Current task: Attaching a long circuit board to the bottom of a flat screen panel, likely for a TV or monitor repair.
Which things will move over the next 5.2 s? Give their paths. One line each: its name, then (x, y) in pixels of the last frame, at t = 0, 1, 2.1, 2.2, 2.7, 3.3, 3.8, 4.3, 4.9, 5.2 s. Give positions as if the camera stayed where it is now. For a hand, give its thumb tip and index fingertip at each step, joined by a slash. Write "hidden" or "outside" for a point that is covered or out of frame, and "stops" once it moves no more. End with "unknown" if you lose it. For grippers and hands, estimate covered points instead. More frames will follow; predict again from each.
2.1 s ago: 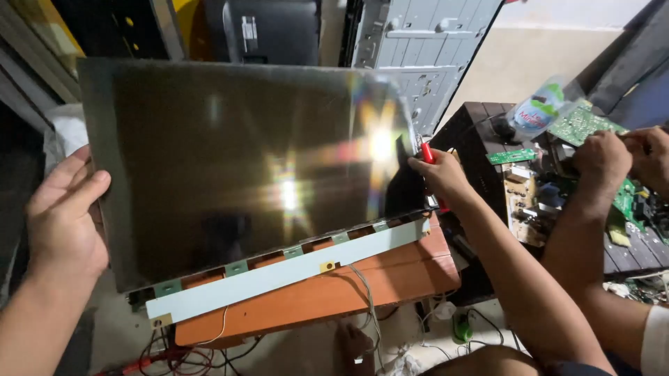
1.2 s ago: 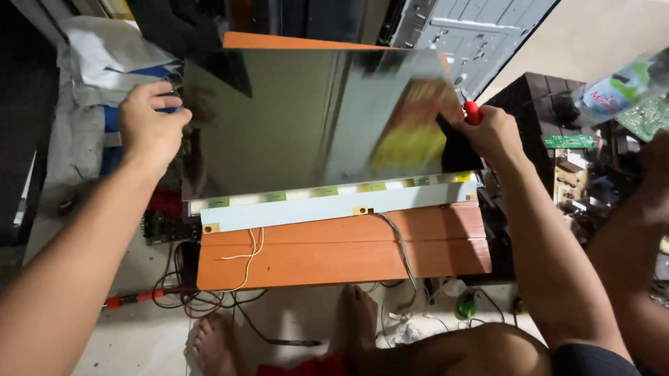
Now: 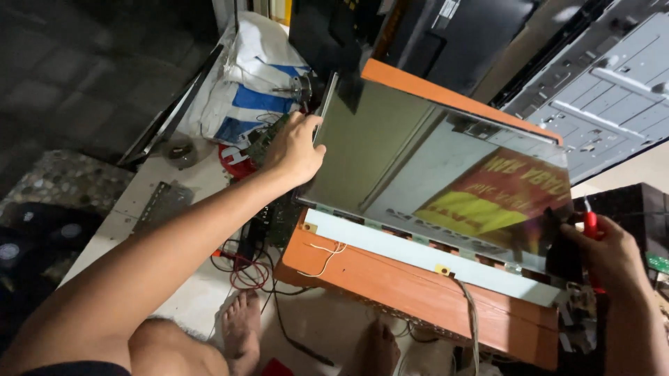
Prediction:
red utility knife: (593, 242) (580, 236) (615, 227) (568, 252) (578, 295) (567, 284) (584, 296) (601, 308) (601, 306) (618, 309)
left hand: (319, 148)/(318, 121) (321, 152)/(319, 123) (402, 262)/(422, 229) (405, 288)/(433, 251) (454, 310)/(471, 265) (454, 289)/(470, 254) (446, 290)/(468, 257) (516, 273)/(515, 245) (517, 271)/(515, 256) (516, 272)/(517, 257)
right hand: (568, 232)/(580, 227) (559, 236)/(573, 216) (586, 224)/(595, 208) (547, 249)/(548, 230) (499, 278)/(507, 267) (504, 280)/(512, 271) (583, 282)/(587, 277) (583, 300)/(587, 288) (567, 291)/(574, 288) (555, 286)/(562, 282)

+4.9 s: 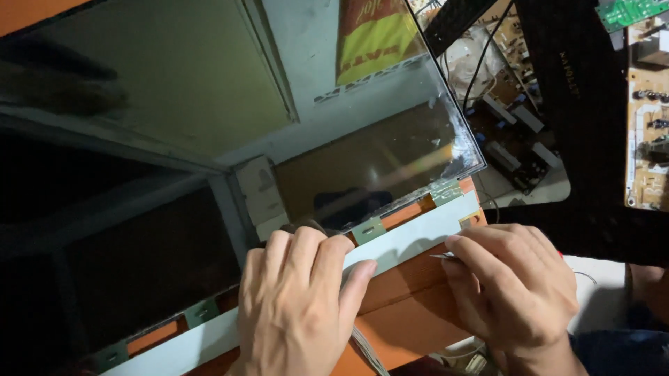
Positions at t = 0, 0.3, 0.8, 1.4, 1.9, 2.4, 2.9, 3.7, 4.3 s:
red utility knife: (502, 257) (526, 256) (511, 229) (524, 236) (521, 230) (517, 233) (521, 234) (519, 237) (569, 252)
left hand: (366, 263)/(346, 250) (365, 267)/(349, 250) (357, 290)/(342, 247) (358, 284)/(348, 244) (360, 281)/(349, 240) (361, 284)/(350, 239) (363, 285)/(351, 240) (366, 274)/(347, 234) (22, 323)/outside
right hand: (448, 248)/(454, 242) (427, 254)/(432, 245) (396, 242)/(397, 223) (459, 212)/(464, 205) (406, 230)/(405, 221) (398, 238)/(399, 224) (402, 241)/(399, 228) (400, 223)/(403, 215) (477, 188)/(477, 175)

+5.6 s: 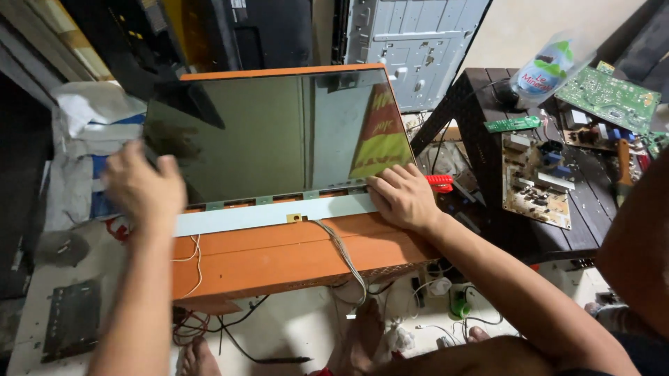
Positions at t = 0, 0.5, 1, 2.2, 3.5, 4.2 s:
red utility knife: (431, 183) (423, 176) (424, 177) (423, 179) (424, 180) (468, 189)
left hand: (164, 160)/(141, 144) (341, 200)/(338, 192) (342, 203)/(339, 193) (341, 203)/(338, 194) (342, 203)/(339, 194) (349, 201)/(343, 188)
right hand: (372, 185)/(368, 177) (369, 182)/(369, 183) (369, 183)/(370, 186) (368, 186)/(372, 188) (369, 184)/(368, 185) (413, 173)/(415, 171)

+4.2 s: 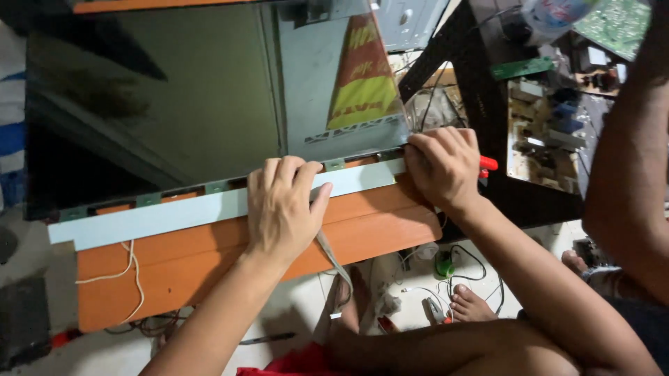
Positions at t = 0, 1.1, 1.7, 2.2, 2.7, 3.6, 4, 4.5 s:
red utility knife: (479, 161) (481, 161) (480, 149) (471, 140) (488, 156) (476, 124) (479, 128) (481, 131)
left hand: (329, 184)/(319, 168) (379, 171)/(371, 158) (380, 172)/(372, 159) (376, 176)/(374, 156) (386, 181)/(376, 156) (383, 162)/(377, 134) (381, 169)/(380, 142) (383, 173)/(380, 150)
right hand: (408, 142)/(410, 140) (430, 138)/(428, 133) (420, 140)/(417, 135) (403, 147)/(398, 146) (428, 138)/(426, 133) (421, 137)/(425, 127) (409, 136)/(411, 131) (408, 142)/(408, 138)

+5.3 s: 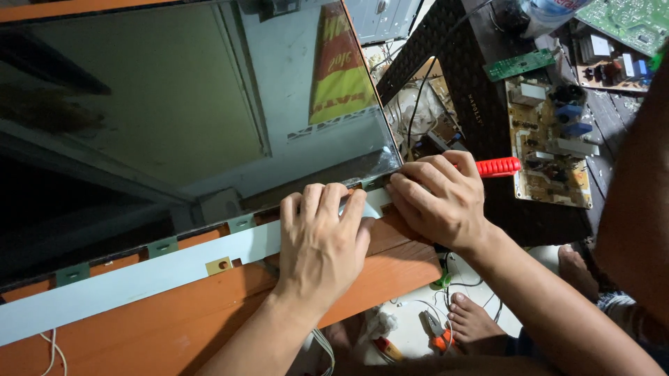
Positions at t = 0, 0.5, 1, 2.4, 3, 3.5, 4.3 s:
red utility knife: (481, 169) (486, 177) (492, 186) (491, 174) stops
left hand: (372, 214)/(360, 194) (369, 219)/(363, 198) (367, 226)/(365, 207) stops
right hand: (390, 181)/(394, 180) (393, 188)/(397, 187) (396, 194)/(401, 193) stops

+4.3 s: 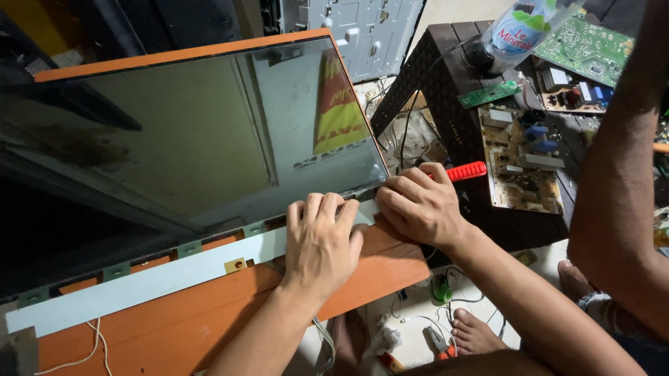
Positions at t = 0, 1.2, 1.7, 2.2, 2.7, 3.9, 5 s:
LCD panel with attached long white circuit board: (193, 151) (193, 151) (193, 151) (193, 151) (170, 157) stops
red utility knife: (452, 174) (454, 173) (451, 171) (452, 176) (363, 214) (376, 192) (373, 190)
left hand: (355, 225)/(355, 206) (363, 226)/(357, 206) (363, 226)/(356, 207) (357, 231)/(354, 211) (234, 248)/(227, 232) (275, 246)/(263, 227) (299, 232)/(283, 221)
right hand: (377, 194)/(383, 195) (383, 191)/(386, 189) (382, 192)/(382, 192) (383, 193)/(384, 190) (382, 156)/(377, 154) (295, 211)/(298, 206) (302, 209)/(308, 211)

